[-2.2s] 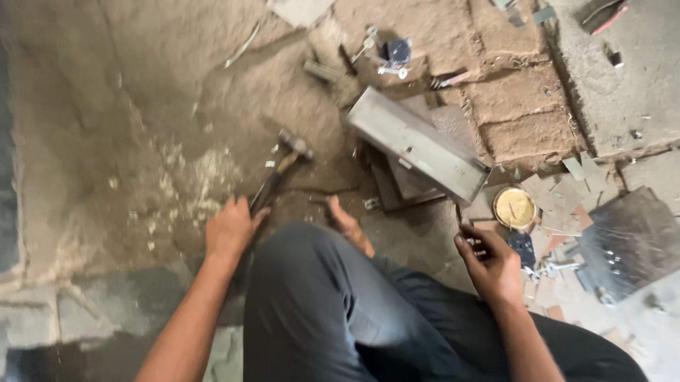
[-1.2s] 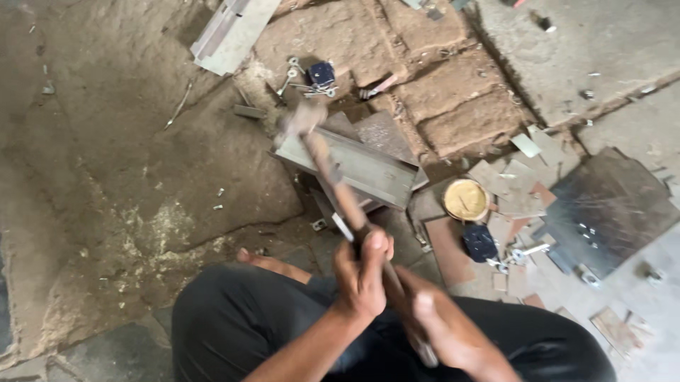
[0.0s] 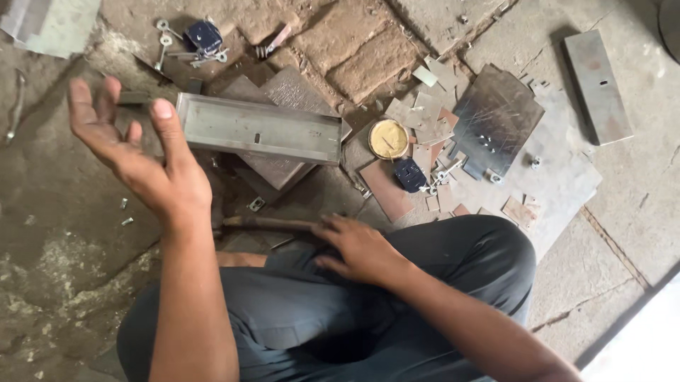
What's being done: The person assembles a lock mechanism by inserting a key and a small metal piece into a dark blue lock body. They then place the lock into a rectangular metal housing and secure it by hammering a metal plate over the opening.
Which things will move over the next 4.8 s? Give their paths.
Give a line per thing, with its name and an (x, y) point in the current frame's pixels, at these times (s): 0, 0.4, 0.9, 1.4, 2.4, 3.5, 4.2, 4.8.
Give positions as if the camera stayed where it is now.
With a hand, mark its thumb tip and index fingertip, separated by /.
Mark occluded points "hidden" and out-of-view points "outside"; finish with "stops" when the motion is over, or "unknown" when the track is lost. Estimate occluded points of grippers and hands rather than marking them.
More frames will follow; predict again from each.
dark blue lock body: (409, 174) (414, 172) (432, 172) (345, 202) (299, 209) (280, 202) (313, 217) (318, 217)
silver keys on a string: (441, 177) (418, 186) (386, 199) (349, 213) (314, 224) (321, 214) (340, 237) (348, 231)
left hand: (165, 115)/(90, 101) (141, 89)/(138, 81) (224, 121)/(212, 103) (332, 193)/(324, 180) (238, 152)/(265, 191) (192, 151)/(240, 185) (254, 162)/(287, 198) (350, 203)/(375, 215)
right hand: (318, 265)/(316, 233) (408, 188)/(430, 161) (433, 193)/(453, 176) (350, 239)/(329, 196) (337, 228)/(329, 221) (366, 194)/(366, 193) (389, 209)/(390, 204) (378, 219)/(376, 212)

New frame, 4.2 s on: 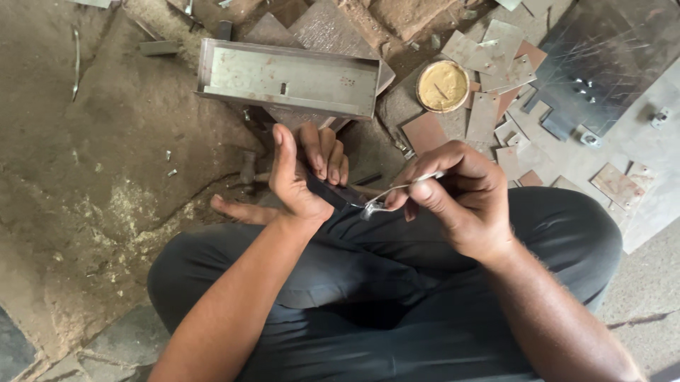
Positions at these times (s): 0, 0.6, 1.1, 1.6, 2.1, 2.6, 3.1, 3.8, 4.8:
rectangular metal housing: (289, 80) (289, 80) (289, 80) (289, 80) (289, 80) (289, 80) (289, 80) (278, 87) (153, 131)
dark blue lock body: (330, 192) (338, 189) (343, 188) (362, 178) (383, 216) (385, 169) (373, 169) (403, 150) (361, 156)
silver keys on a string: (372, 207) (393, 198) (372, 176) (389, 174) (410, 205) (412, 169) (401, 164) (410, 170) (365, 168)
left hand: (271, 127)/(311, 165) (380, 174)/(414, 185) (351, 149)/(311, 177) (370, 149)/(339, 167) (395, 256)/(385, 214) (380, 179)/(407, 136) (379, 179)/(391, 136) (271, 119)/(253, 96) (322, 150)/(327, 72)
right hand: (420, 187)/(422, 181) (406, 198)/(405, 189) (424, 159)/(425, 150) (439, 165)/(442, 158) (450, 177)/(451, 169) (443, 187)/(447, 176) (441, 164)/(453, 157) (419, 156)/(426, 144) (365, 138)/(365, 124)

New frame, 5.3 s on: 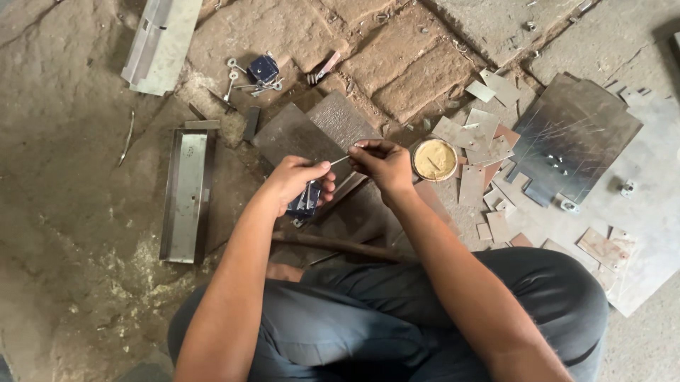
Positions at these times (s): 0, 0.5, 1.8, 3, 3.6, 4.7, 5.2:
wooden-handled hammer: (335, 245) (335, 245) (401, 200) (392, 205) (397, 209) (388, 290) (388, 290)
dark blue lock body: (305, 198) (312, 205) (317, 201) (309, 202) (310, 200) (338, 209) (336, 197)
silver keys on a string: (309, 192) (330, 193) (333, 190) (324, 197) (323, 195) (346, 194) (334, 176)
left hand: (327, 164)/(330, 178) (332, 170)/(332, 179) (337, 166)/(337, 179) (333, 173)/(332, 183) (332, 170)/(332, 180) (332, 163)/(341, 169) (309, 158)/(330, 164)
right hand: (355, 149)/(357, 146) (364, 150)/(370, 144) (401, 220)/(407, 187) (394, 228)/(399, 192) (397, 233)/(401, 198) (350, 212)/(360, 196) (350, 203)/(353, 194)

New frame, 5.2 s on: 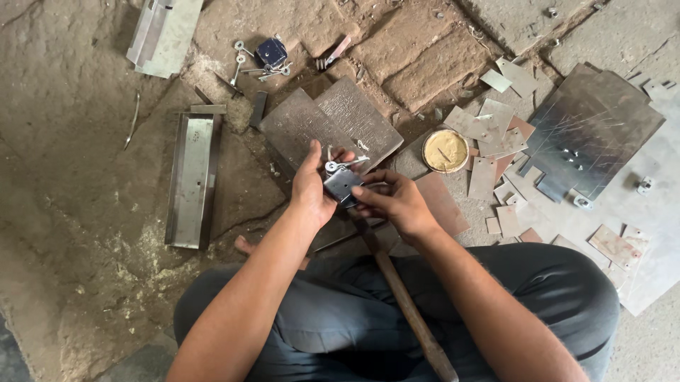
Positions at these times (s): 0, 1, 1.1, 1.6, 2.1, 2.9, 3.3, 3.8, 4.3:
dark blue lock body: (343, 186) (381, 175) (379, 175) (385, 179) (388, 176) (397, 182) (342, 150) (347, 148) (347, 148)
silver keys on a string: (342, 164) (362, 167) (362, 168) (357, 166) (357, 165) (313, 133) (311, 134) (328, 136) (323, 140)
left hand: (317, 145)/(338, 152) (345, 162)/(364, 154) (344, 162)/(361, 155) (333, 152)/(353, 152) (336, 150)/(353, 151) (303, 133)/(306, 121) (297, 130)/(303, 116) (307, 128)/(317, 122) (302, 131)/(313, 125)
right hand: (358, 192)/(361, 183) (396, 165)/(385, 172) (395, 164)/(384, 172) (396, 166)/(384, 169) (400, 164)/(388, 168) (408, 164)/(398, 166) (354, 149)/(362, 136) (332, 172)/(333, 168) (334, 181)/(337, 185)

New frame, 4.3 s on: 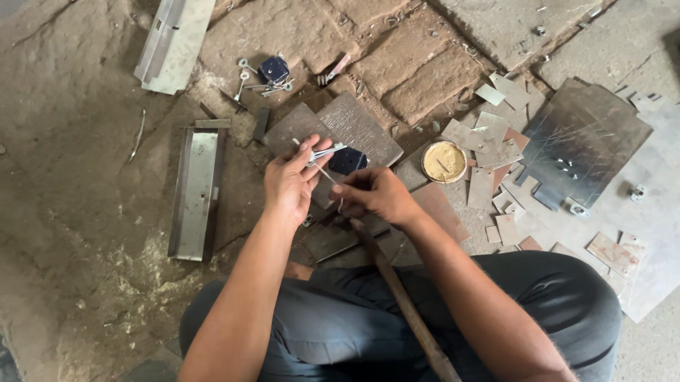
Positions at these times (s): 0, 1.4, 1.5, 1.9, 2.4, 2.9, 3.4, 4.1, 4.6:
silver keys on a string: (325, 153) (344, 169) (352, 169) (355, 172) (353, 179) (361, 175) (369, 190) (353, 188) (358, 178)
left hand: (305, 145)/(316, 138) (334, 152)/(329, 141) (338, 155)/(334, 147) (345, 161)/(349, 153) (353, 173)/(354, 161) (362, 192)/(361, 182) (358, 177)/(365, 183) (348, 189)/(346, 192) (349, 172)/(343, 174)
right hand: (336, 192)/(339, 196) (369, 168)/(360, 174) (374, 165)/(365, 176) (368, 167)/(357, 178) (367, 174)/(352, 179) (367, 174)/(354, 176) (382, 178)/(366, 182) (364, 197)/(362, 186) (372, 178)/(371, 197)

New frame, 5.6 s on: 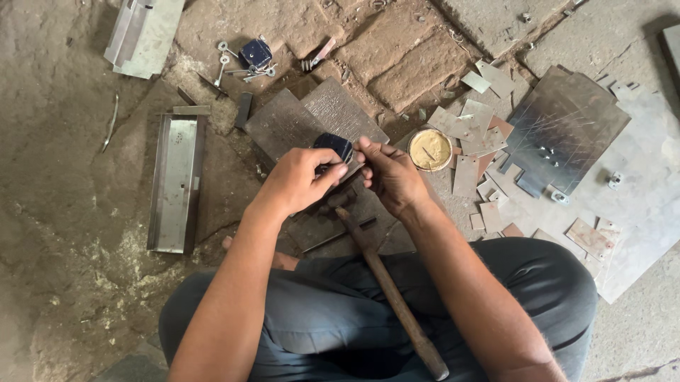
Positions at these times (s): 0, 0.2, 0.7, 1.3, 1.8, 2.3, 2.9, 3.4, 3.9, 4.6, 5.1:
dark blue lock body: (334, 147) (334, 147) (334, 147) (334, 147) (334, 147) (334, 147) (333, 148) (289, 139) (273, 133) (342, 161) (355, 166)
silver keys on a string: (351, 159) (343, 161) (324, 177) (320, 190) (313, 131) (368, 136) (403, 194) (408, 188) (407, 162) (349, 173) (362, 178)
left hand: (342, 169)/(338, 169) (339, 167)/(336, 167) (323, 180)/(314, 182) (312, 187)/(310, 199) (319, 132)/(322, 135) (332, 133)/(325, 118) (335, 154)/(331, 124) (261, 109)/(296, 119) (252, 107)/(283, 106) (331, 134)/(349, 143) (350, 149)/(369, 150)
right hand: (367, 143)/(358, 149) (357, 151)/(350, 148) (330, 187)/(331, 177) (332, 202)/(338, 193) (325, 188)/(326, 150) (385, 145)/(385, 140) (401, 165)/(402, 155) (406, 204)/(404, 186) (403, 172)/(403, 169) (366, 183)/(356, 173) (367, 189)/(373, 169)

